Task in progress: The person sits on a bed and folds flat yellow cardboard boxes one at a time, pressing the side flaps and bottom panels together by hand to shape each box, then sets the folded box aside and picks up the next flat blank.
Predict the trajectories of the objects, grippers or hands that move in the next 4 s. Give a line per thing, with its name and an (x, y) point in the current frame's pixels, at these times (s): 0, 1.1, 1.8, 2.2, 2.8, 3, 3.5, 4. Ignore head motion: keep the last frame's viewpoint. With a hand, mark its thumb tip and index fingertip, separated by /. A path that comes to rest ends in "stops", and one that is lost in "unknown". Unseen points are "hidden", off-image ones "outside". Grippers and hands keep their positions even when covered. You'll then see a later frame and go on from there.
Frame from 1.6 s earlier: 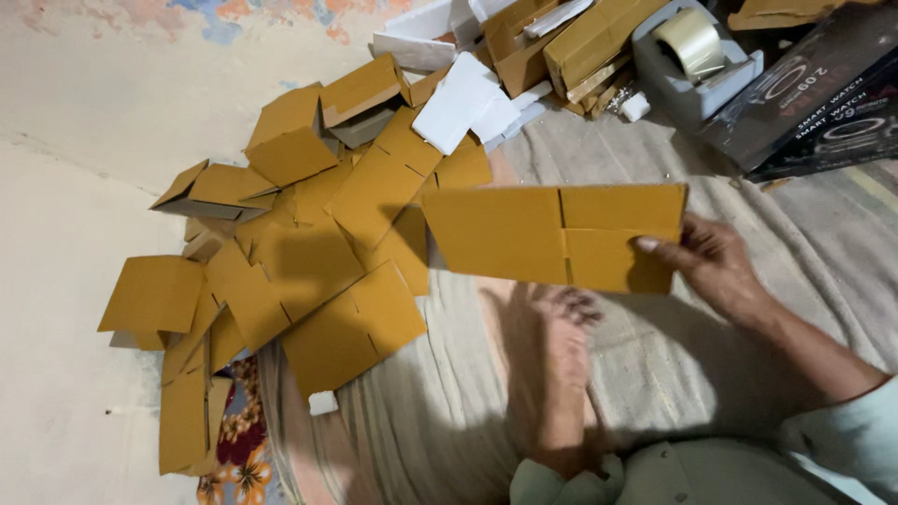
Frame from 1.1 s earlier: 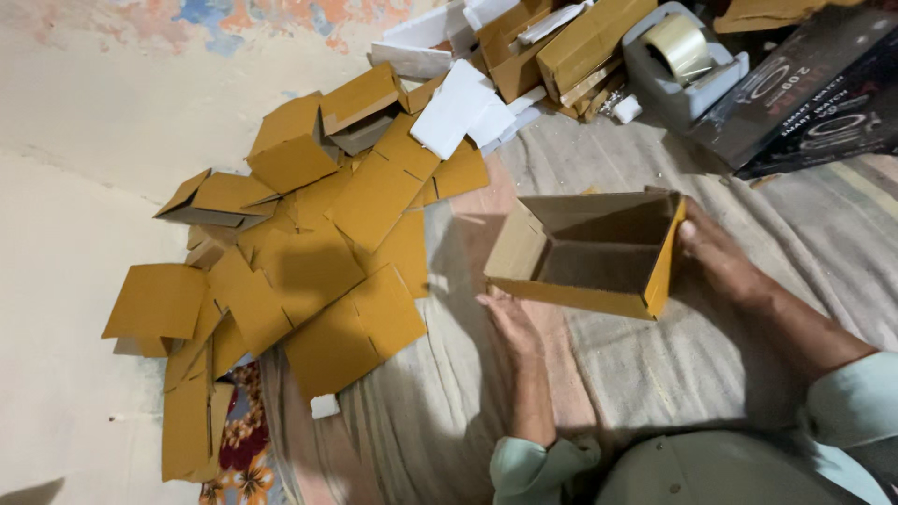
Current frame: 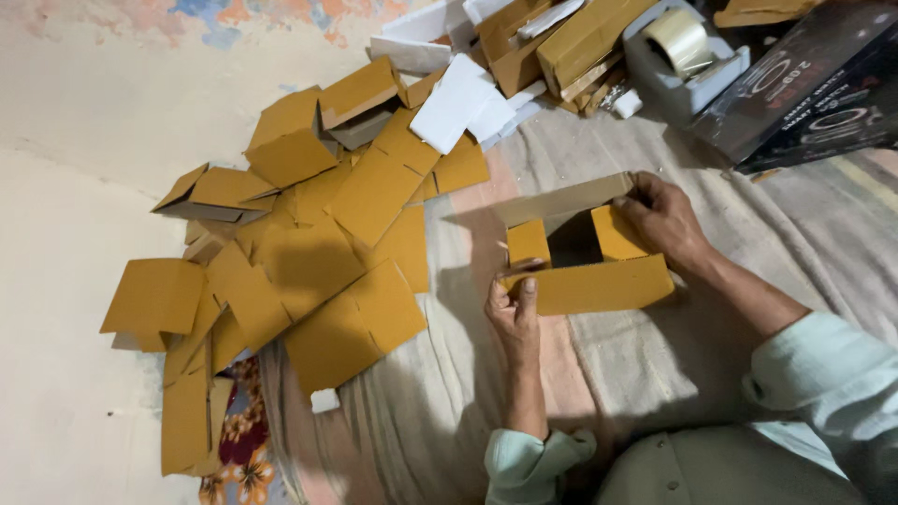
yellow cardboard box: (582, 252) (599, 257) (614, 248) (598, 258) stops
left hand: (530, 276)/(528, 266) (544, 264)/(529, 238) (546, 265)/(523, 241) (551, 268)/(523, 242) (579, 233)/(558, 200) (544, 242)/(521, 218) (542, 234)/(522, 221) (548, 230)/(531, 213)
right hand: (603, 193)/(605, 188) (614, 205)/(604, 183) (551, 264)/(550, 217) (576, 240)/(586, 192) (590, 230)/(594, 183) (596, 225)/(604, 175) (595, 205)/(600, 162) (584, 213)/(584, 173)

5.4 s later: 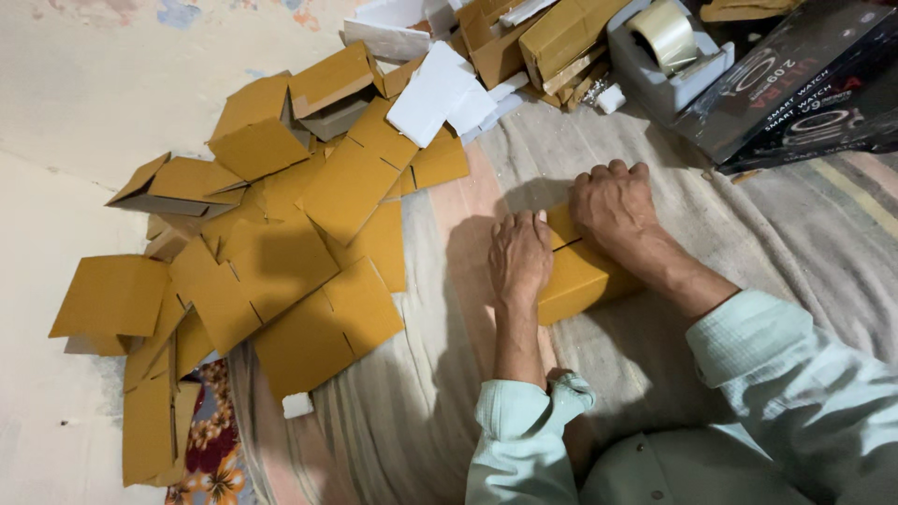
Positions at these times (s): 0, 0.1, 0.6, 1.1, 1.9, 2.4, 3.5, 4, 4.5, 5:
left hand: (542, 216)/(533, 225) (541, 216)/(532, 225) (541, 216)/(533, 222) (546, 213)/(534, 220) (544, 213)/(535, 219) (542, 216)/(536, 219) (543, 220)/(517, 215) (541, 229)/(513, 217) stops
right hand: (575, 203)/(587, 191) (571, 208)/(584, 195) (572, 197)/(585, 188) (567, 204)/(588, 192) (582, 201)/(592, 185) (578, 205)/(587, 190) (579, 200)/(606, 169) stops

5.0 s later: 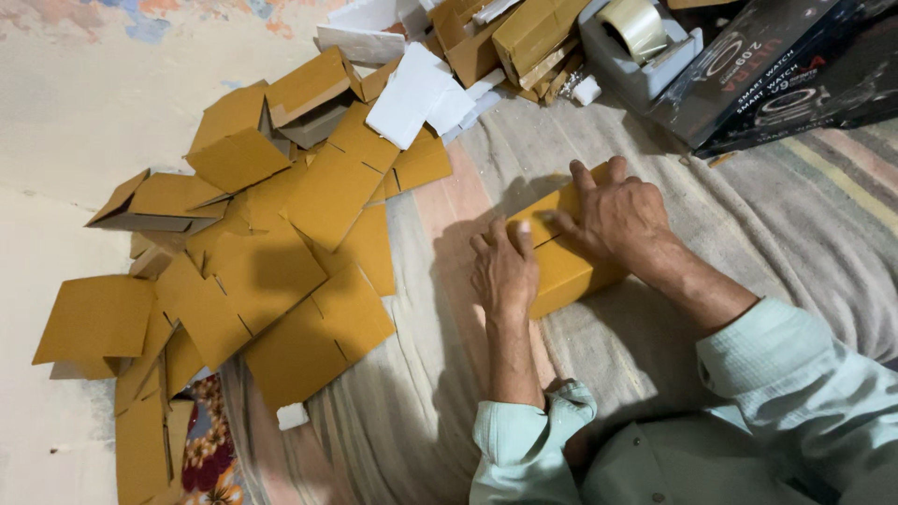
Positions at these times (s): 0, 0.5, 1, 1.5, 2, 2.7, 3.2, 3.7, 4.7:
right hand: (558, 209)/(580, 161) (559, 202)/(578, 160) (554, 217)/(579, 164) (566, 203)/(578, 161) (557, 215)/(581, 163) (566, 202)/(582, 160) (571, 202)/(586, 162) (564, 202)/(585, 165) (544, 208)/(547, 187)

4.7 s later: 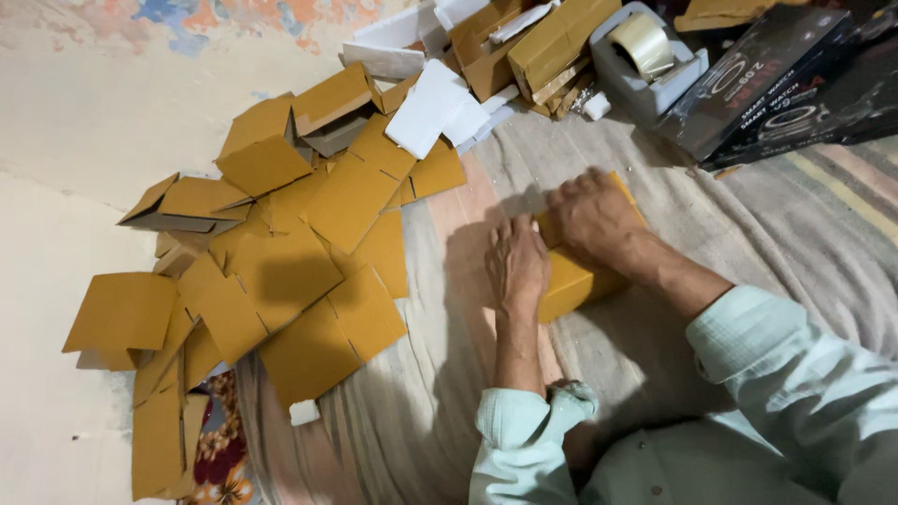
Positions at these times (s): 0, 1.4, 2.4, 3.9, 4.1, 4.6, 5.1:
left hand: (533, 231)/(525, 220) (527, 221)/(518, 211) (521, 253)/(501, 229) (528, 243)/(502, 221) (538, 242)/(516, 219) (535, 245)/(512, 221) (529, 250)/(508, 221)
right hand: (553, 217)/(557, 197) (560, 205)/(561, 169) (591, 230)/(581, 174) (570, 217)/(572, 171) (559, 225)/(554, 181) (559, 223)/(558, 176) (564, 222)/(563, 175)

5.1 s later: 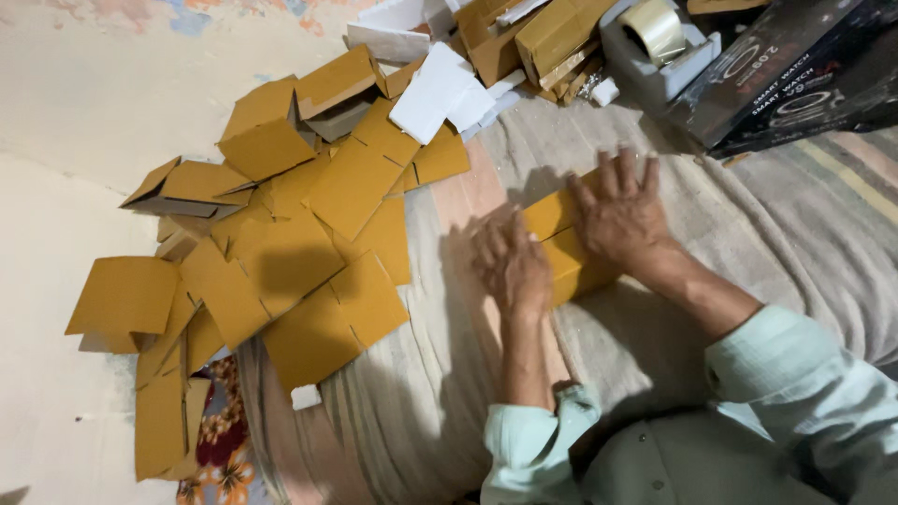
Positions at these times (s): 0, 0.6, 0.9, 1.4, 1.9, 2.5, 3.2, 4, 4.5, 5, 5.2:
yellow cardboard box: (579, 236) (577, 234) (581, 237) (582, 235) (578, 243) (549, 196) (567, 244) (583, 250) stops
left hand: (533, 237)/(512, 208) (525, 246)/(501, 215) (533, 238)/(513, 210) (538, 219)/(530, 209) (534, 216)/(511, 212) (534, 253)/(498, 223) (530, 268)/(490, 245) (490, 262)/(499, 223) (515, 264)/(508, 231) (511, 264)/(503, 236) (526, 254)/(500, 234)
right hand: (568, 210)/(568, 162) (588, 196)/(585, 146) (563, 204)/(561, 159) (550, 212)/(547, 189) (563, 190)/(577, 168) (603, 221)/(597, 149) (616, 225)/(622, 184) (512, 275)/(513, 234) (568, 224)/(581, 188) (537, 238)/(542, 203) (580, 204)/(587, 171)

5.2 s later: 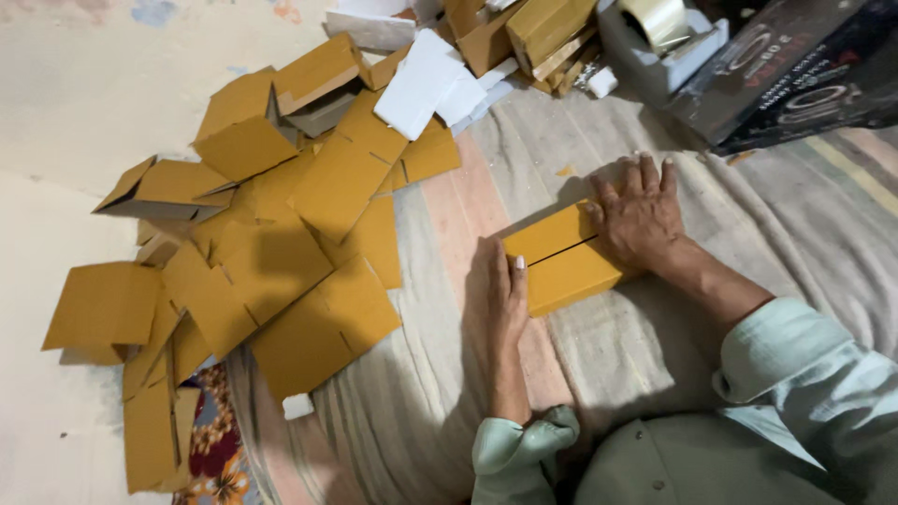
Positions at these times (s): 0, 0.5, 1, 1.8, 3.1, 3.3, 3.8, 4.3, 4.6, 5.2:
left hand: (522, 253)/(495, 233) (572, 225)/(546, 200) (549, 218)/(529, 203) (542, 223)/(533, 233) (556, 274)/(534, 245) (568, 284)/(550, 253) (582, 314)/(550, 251) (578, 314)/(536, 248) (572, 311)/(531, 255) (532, 259)/(511, 235)
right hand: (577, 202)/(584, 166) (583, 205)/(589, 167) (553, 216)/(566, 177) (555, 221)/(563, 216) (610, 249)/(620, 201) (575, 284)/(578, 233) (582, 317)/(577, 237) (595, 308)/(600, 220) (606, 304)/(595, 224) (598, 223)/(607, 176)

